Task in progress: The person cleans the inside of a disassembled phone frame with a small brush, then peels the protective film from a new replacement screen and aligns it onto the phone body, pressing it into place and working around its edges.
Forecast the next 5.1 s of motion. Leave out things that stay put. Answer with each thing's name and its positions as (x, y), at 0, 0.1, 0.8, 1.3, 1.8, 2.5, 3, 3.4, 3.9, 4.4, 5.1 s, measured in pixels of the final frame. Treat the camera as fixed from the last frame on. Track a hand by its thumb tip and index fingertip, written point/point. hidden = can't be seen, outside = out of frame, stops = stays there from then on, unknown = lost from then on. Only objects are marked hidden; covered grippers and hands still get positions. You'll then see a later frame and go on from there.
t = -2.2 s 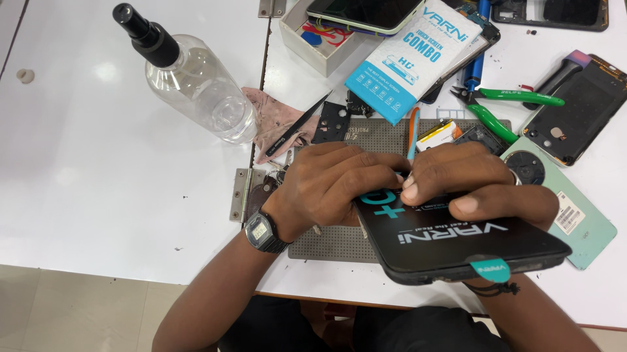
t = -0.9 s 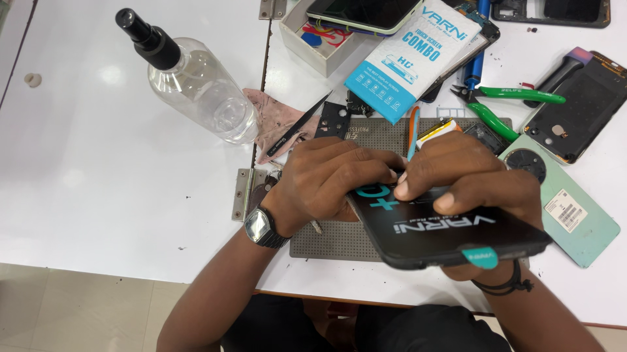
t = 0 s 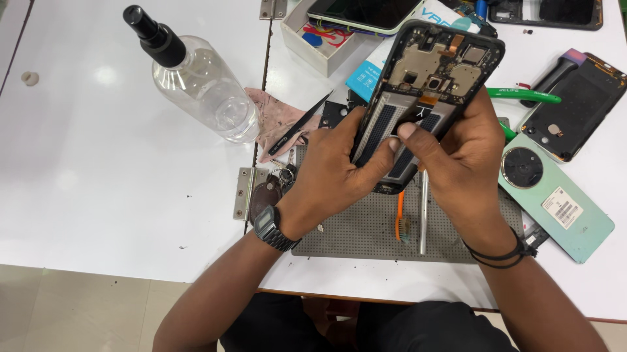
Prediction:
opened black smartphone with VARNI screen film: (423, 108) (425, 108) (417, 129) (407, 135) (394, 130) (394, 135) (346, 105) (344, 102) (347, 100) (344, 100) (363, 114)
white phone battery with yellow edges: (443, 131) (443, 131) (443, 131) (443, 131) (443, 131) (443, 131) (443, 131) (435, 157) (419, 159) (399, 132) (354, 145)
left hand: (394, 144)/(382, 133) (395, 146)/(382, 134) (403, 152)/(395, 136) (400, 148)/(396, 130) (390, 137)/(385, 125) (388, 141)/(384, 127) (344, 98)/(349, 104) (343, 93)/(349, 102) (346, 94)/(352, 101) (341, 92)/(350, 96) (366, 101)/(369, 111)
right hand: (411, 128)/(429, 96) (413, 126)/(429, 100) (423, 132)/(424, 120) (422, 145)/(415, 118) (421, 137)/(401, 121) (416, 139)/(409, 128) (431, 134)/(457, 115) (431, 153)/(459, 124) (430, 126)/(433, 113) (449, 101)/(452, 96) (451, 111)/(452, 100)

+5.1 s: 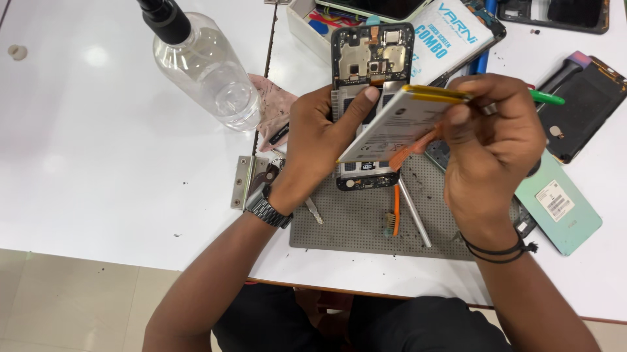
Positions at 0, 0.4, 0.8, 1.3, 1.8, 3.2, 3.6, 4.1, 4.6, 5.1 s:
opened black smartphone with VARNI screen film: (369, 106) (376, 106) (378, 105) (378, 104) (392, 114) (397, 113) (414, 124) (426, 151) (407, 130) (351, 95)
white phone battery with yellow edges: (400, 125) (392, 128) (385, 137) (379, 142) (396, 141) (383, 134) (383, 139) (383, 144) (383, 150) (356, 113)
left hand: (374, 92)/(375, 103) (369, 98)/(370, 103) (365, 92)/(371, 111) (337, 86)/(366, 118) (377, 105)/(383, 124) (401, 137)/(388, 101) (401, 147)/(383, 130) (403, 159)/(390, 141) (403, 155)/(397, 105) (363, 88)/(356, 75)
right hand: (462, 106)/(462, 95) (427, 100)/(435, 87) (412, 107)/(418, 87) (407, 110)/(427, 90) (426, 97)/(445, 108) (419, 115)/(426, 96) (423, 130)/(428, 110) (428, 153)/(433, 128) (419, 132)/(431, 119) (388, 139)/(379, 126)

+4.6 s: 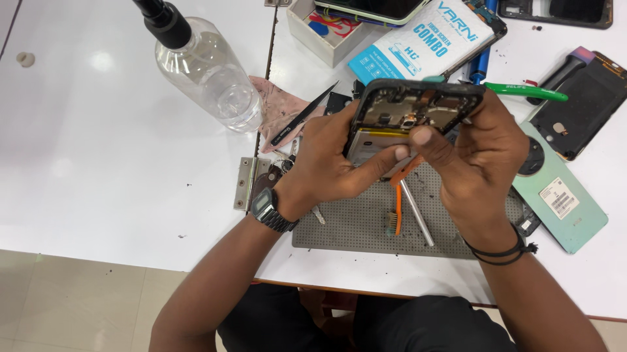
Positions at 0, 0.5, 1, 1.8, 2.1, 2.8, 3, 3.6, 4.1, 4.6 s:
opened black smartphone with VARNI screen film: (407, 129) (351, 95) (350, 93) (348, 93) (335, 87) (403, 79) (426, 89) (401, 140) (399, 146) (401, 156)
white phone battery with yellow edges: (382, 150) (356, 113) (355, 112) (354, 110) (345, 97) (410, 85) (431, 96) hidden hidden hidden
left hand: (403, 155)/(396, 105) (363, 88)/(356, 75) (360, 85)/(350, 74) (358, 83)/(346, 73) (339, 74)/(331, 61) (347, 86)/(339, 75) (367, 105)/(357, 82) (368, 130)/(347, 107) (363, 137)/(343, 110) (359, 150)/(341, 116)
right hand: (419, 131)/(430, 118) (388, 138)/(380, 125) (381, 155)/(370, 149) (379, 159)/(368, 142) (387, 140)/(381, 112) (466, 92)/(481, 67) (493, 103)/(521, 73) (468, 164)/(507, 120) (476, 183)/(501, 142) (492, 204)/(506, 158)

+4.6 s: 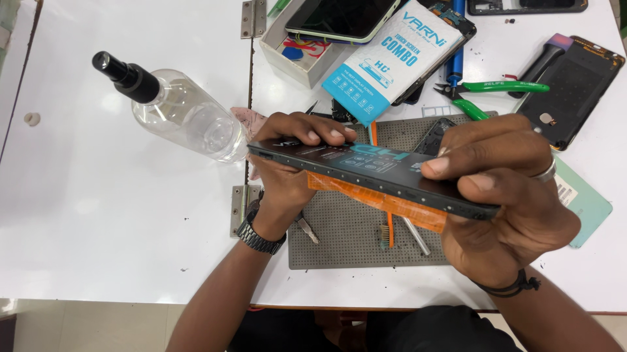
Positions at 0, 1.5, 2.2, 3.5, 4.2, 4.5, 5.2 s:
opened black smartphone with VARNI screen film: (370, 176) (388, 110) (379, 111) (316, 114) (311, 142) (285, 139) (348, 149)
white phone battery with yellow edges: hidden (404, 112) (397, 113) (343, 124) (336, 140) hidden hidden
left hand: (337, 170)/(315, 139) (356, 137)/(334, 110) (349, 133)/(330, 116) (313, 153)/(301, 110) (350, 195)/(302, 119) (332, 171)/(287, 117) (356, 173)/(363, 112)
right hand: (456, 220)/(460, 174) (483, 97)/(479, 64) (473, 99)/(460, 88) (405, 123)/(399, 113) (389, 123)/(367, 125) (359, 147)/(356, 122) (369, 159)/(361, 127)

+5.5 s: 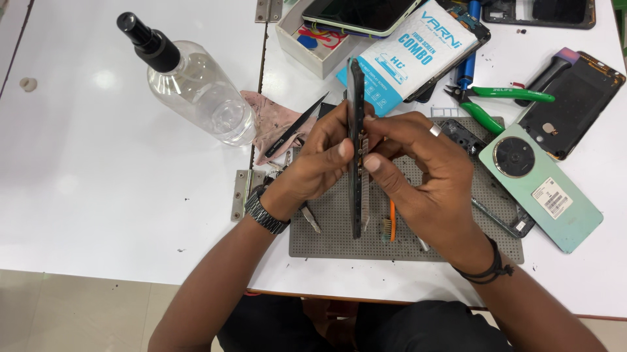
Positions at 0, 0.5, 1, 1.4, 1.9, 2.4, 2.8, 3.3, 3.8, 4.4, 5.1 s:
opened black smartphone with VARNI screen film: (357, 145) (353, 143) (356, 140) (359, 147) (361, 151) (366, 145) (367, 145) (367, 140) stops
left hand: (345, 144)/(373, 114) (348, 149)/(364, 124) (362, 141)/(371, 107) (357, 155)/(377, 121) (358, 166)/(378, 130) (371, 159)/(378, 123) (374, 161)/(379, 121) (374, 155)/(378, 111) (375, 154)/(378, 114) stops
right hand: (366, 162)/(368, 126) (368, 164)/(370, 135) (380, 160)/(379, 130) (377, 171)/(378, 140) (375, 180)/(380, 147) (384, 172)/(389, 141) (384, 173)/(391, 142) (382, 167)/(391, 134) (383, 166)/(392, 133) (385, 167)/(395, 134) (388, 166)/(397, 134)

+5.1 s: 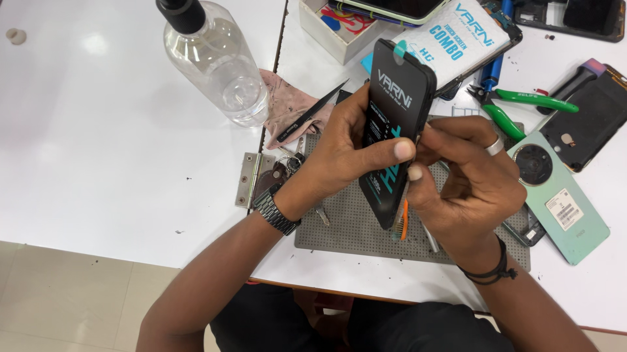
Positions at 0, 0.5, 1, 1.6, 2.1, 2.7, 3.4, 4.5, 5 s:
opened black smartphone with VARNI screen film: (396, 133) (396, 132) (396, 131) (395, 130) (396, 130) (380, 109) (370, 117) (340, 145) (348, 139)
left hand: (407, 148)/(407, 106) (407, 148)/(410, 103) (407, 147)/(409, 106) (407, 145)/(410, 95) (406, 144)/(410, 98) (405, 107)/(386, 79) (396, 117)/(382, 81) (344, 177)/(333, 118) (373, 159)/(348, 114)
right hand: (413, 162)/(427, 129) (414, 160)/(428, 129) (413, 160)/(427, 128) (413, 155)/(428, 123) (413, 156)/(427, 127) (405, 135)/(418, 90) (396, 143)/(405, 105) (355, 189)/(378, 178) (390, 167)/(383, 153)

